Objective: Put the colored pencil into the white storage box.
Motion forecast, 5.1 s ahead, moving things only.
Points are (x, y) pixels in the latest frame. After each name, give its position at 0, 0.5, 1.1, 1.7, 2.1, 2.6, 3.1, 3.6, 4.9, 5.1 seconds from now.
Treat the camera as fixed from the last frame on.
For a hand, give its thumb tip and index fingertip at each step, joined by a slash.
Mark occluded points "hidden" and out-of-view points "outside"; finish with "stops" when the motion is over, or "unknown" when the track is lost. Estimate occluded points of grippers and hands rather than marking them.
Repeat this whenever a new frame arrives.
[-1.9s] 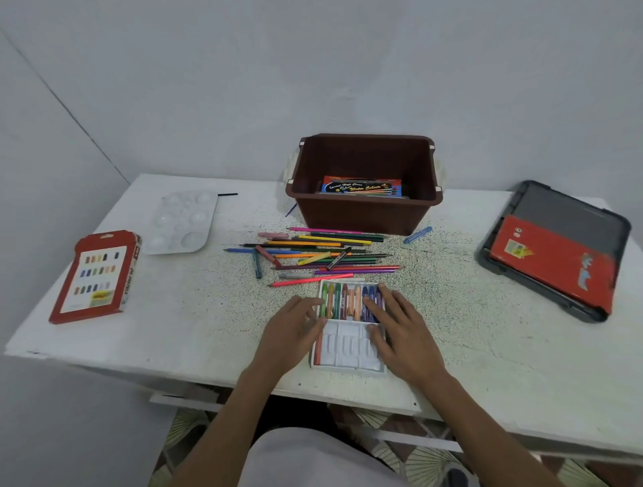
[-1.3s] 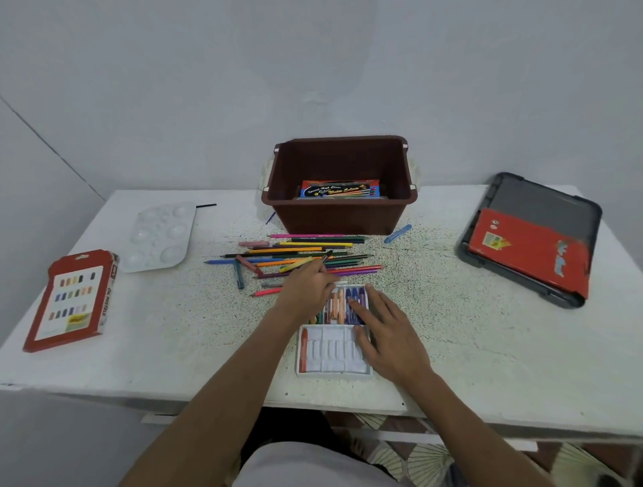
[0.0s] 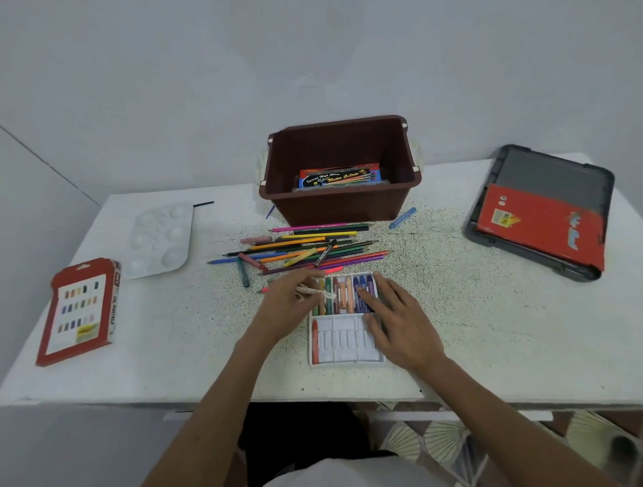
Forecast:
white oil pastel: (315, 292) (313, 319) (320, 337) stops
black oil pastel: (325, 252) (325, 252) (325, 252) (325, 252) (326, 250) (324, 252) (321, 312) (328, 338) (326, 344) (326, 344)
gray oil pastel: (275, 280) (275, 280) (275, 280) (275, 280) (275, 280) (275, 280) (275, 280) (275, 280) (289, 272) (291, 269)
left hand: (320, 296)/(324, 277) (317, 311)/(310, 298) (323, 339)/(319, 309) (316, 286)/(312, 275) (323, 254)/(321, 247) (326, 261)/(321, 225) (323, 319)/(325, 289) (333, 336)/(331, 311) (277, 277)/(276, 272) (280, 272)/(280, 268)

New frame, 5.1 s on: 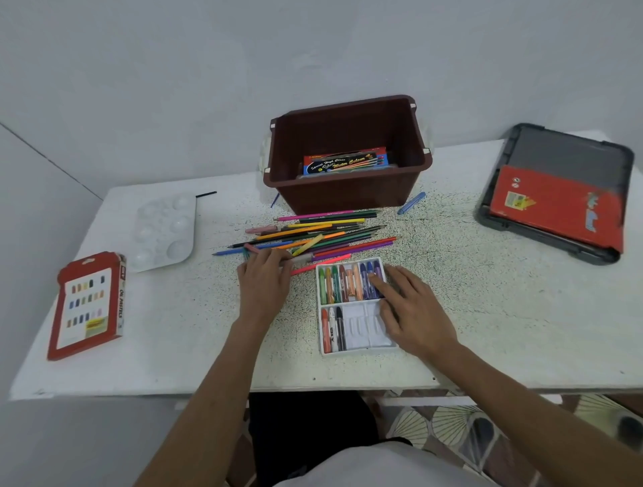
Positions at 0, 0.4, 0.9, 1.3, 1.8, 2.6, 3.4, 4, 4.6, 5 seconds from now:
gray oil pastel: (299, 258) (301, 268) (347, 333) (345, 336) (332, 331) stops
yellow oil pastel: (307, 245) (307, 245) (307, 245) (307, 245) (307, 245) (305, 246) (351, 324) (356, 328) (347, 324) (347, 324)
red oil pastel: (252, 249) (252, 249) (252, 249) (252, 249) (252, 249) (252, 249) (252, 249) (252, 249) (252, 249) (263, 259)
left hand: (288, 262)/(287, 258) (309, 270)/(304, 259) (349, 319)/(348, 304) (349, 321)/(342, 291) (343, 308)/(329, 278) (299, 249)/(295, 244) (353, 316)/(354, 299) (363, 321)/(346, 281) (334, 293)/(319, 269) (257, 262)/(260, 252)
right hand: (384, 300)/(377, 275) (384, 301)/(377, 275) (383, 301)/(377, 276) (383, 301)/(376, 275) (384, 301)/(376, 276) (385, 301)/(379, 280) (383, 308)/(379, 290) (384, 305)/(379, 290) (386, 305)/(377, 286) (393, 307)/(376, 285)

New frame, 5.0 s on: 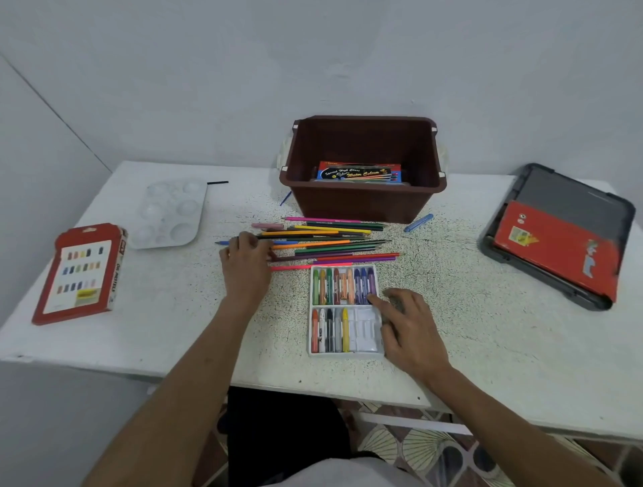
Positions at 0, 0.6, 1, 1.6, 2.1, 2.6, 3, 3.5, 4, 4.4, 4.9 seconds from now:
red oil pastel: (267, 254) (266, 227) (343, 306) (350, 329) stops
teal oil pastel: (251, 258) (251, 258) (251, 258) (251, 258) (251, 258) (248, 256) (320, 269) (361, 316) (358, 329) stops
left hand: (260, 256)/(263, 247) (283, 240)/(282, 235) (344, 304)/(348, 284) (349, 323)/(338, 275) (283, 276)/(261, 257) (250, 257)/(234, 241) (321, 284)/(321, 257) (363, 325)/(368, 297) (358, 321)/(343, 281) (346, 315)/(333, 284) (317, 316)/(320, 284)
right hand: (389, 320)/(374, 296) (386, 318)/(373, 295) (386, 320)/(373, 295) (386, 320)/(374, 295) (386, 320)/(374, 296) (386, 320)/(374, 297) (385, 320)/(373, 296) (385, 320)/(373, 296) (386, 320)/(373, 296) (385, 319)/(375, 295) (324, 235)/(319, 226)

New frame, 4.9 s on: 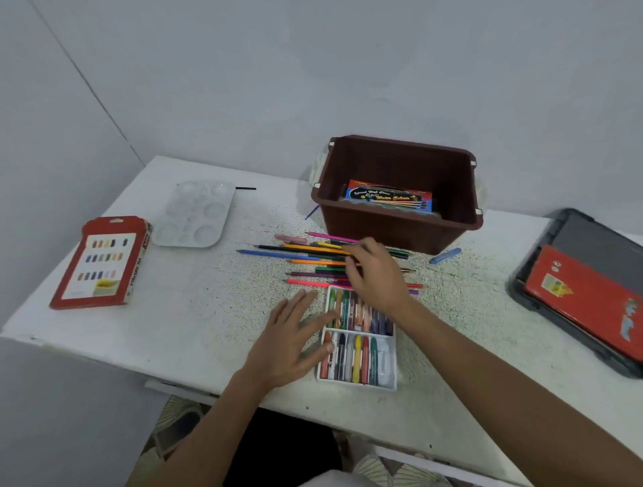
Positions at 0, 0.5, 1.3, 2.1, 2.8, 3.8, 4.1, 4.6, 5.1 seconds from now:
pink oil pastel: (290, 239) (282, 236) (344, 268) (380, 361) (395, 359) (389, 377) stops
light blue oil pastel: (445, 256) (445, 256) (445, 256) (445, 256) (445, 256) (445, 256) (437, 259) (436, 277) (395, 338)
right hand: (347, 258)/(343, 247) (297, 238)/(294, 240) (347, 276)/(339, 249) (377, 363)/(374, 331) (390, 360)/(387, 337) (446, 281)/(443, 261) (455, 275)/(442, 253) (438, 278)/(440, 274) (395, 341)/(392, 324)

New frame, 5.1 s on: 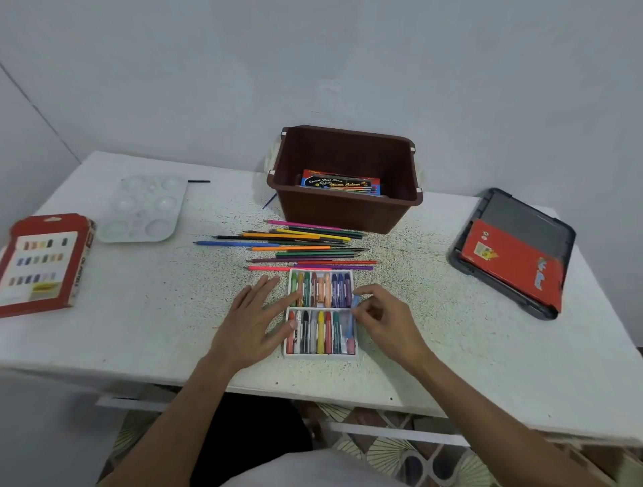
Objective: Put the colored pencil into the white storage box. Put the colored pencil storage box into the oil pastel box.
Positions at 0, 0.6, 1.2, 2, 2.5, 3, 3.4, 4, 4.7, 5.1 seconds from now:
light blue oil pastel: (355, 306) (344, 331) (343, 333) (342, 341) stops
red and white oil pastel box: (41, 265) (41, 265) (41, 265) (41, 265) (41, 265) (41, 265) (41, 265) (41, 265) (41, 265) (25, 255)
left hand: (292, 319)/(298, 289) (292, 318)/(297, 289) (291, 319)/(297, 290) (292, 320)/(296, 290) (304, 361)/(312, 315) (314, 329)/(312, 288) (319, 322)/(315, 282) (310, 314)/(303, 276) (125, 268)/(130, 255) (38, 260)/(33, 248)
right hand: (355, 312)/(351, 296) (345, 326)/(342, 304) (342, 323)/(345, 297) (336, 363)/(343, 327) (324, 364)/(328, 325) (330, 328)/(337, 290) (324, 321)/(328, 284) (318, 303)/(319, 289) (183, 270)/(182, 248) (84, 258)/(95, 243)

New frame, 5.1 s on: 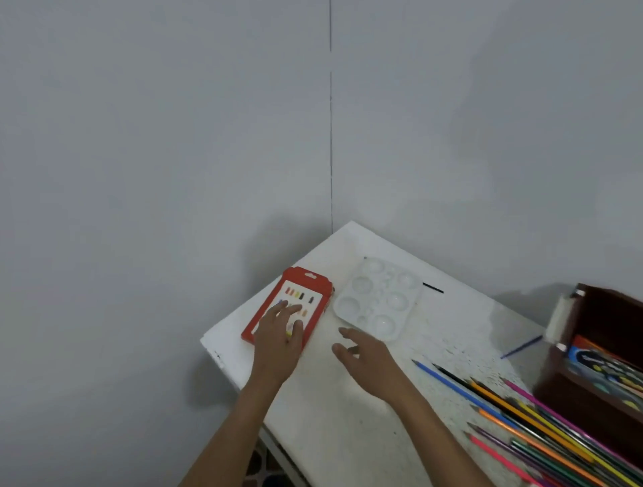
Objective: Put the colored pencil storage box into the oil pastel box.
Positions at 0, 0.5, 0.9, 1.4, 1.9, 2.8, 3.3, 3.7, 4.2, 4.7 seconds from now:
red and white oil pastel box: (289, 309) (286, 312) (325, 319) (476, 460) outside outside outside outside outside outside
left hand: (296, 319)/(295, 305) (266, 301)/(257, 293) (312, 308)/(308, 294) (441, 402)/(446, 390) outside (515, 469)/(533, 466) outside/(538, 473) outside/(544, 472) outside/(511, 450) outside/(521, 455)
right hand: (330, 342)/(337, 324) (311, 306)/(314, 296) (362, 312)/(369, 308) outside/(587, 469) outside outside outside outside outside outside

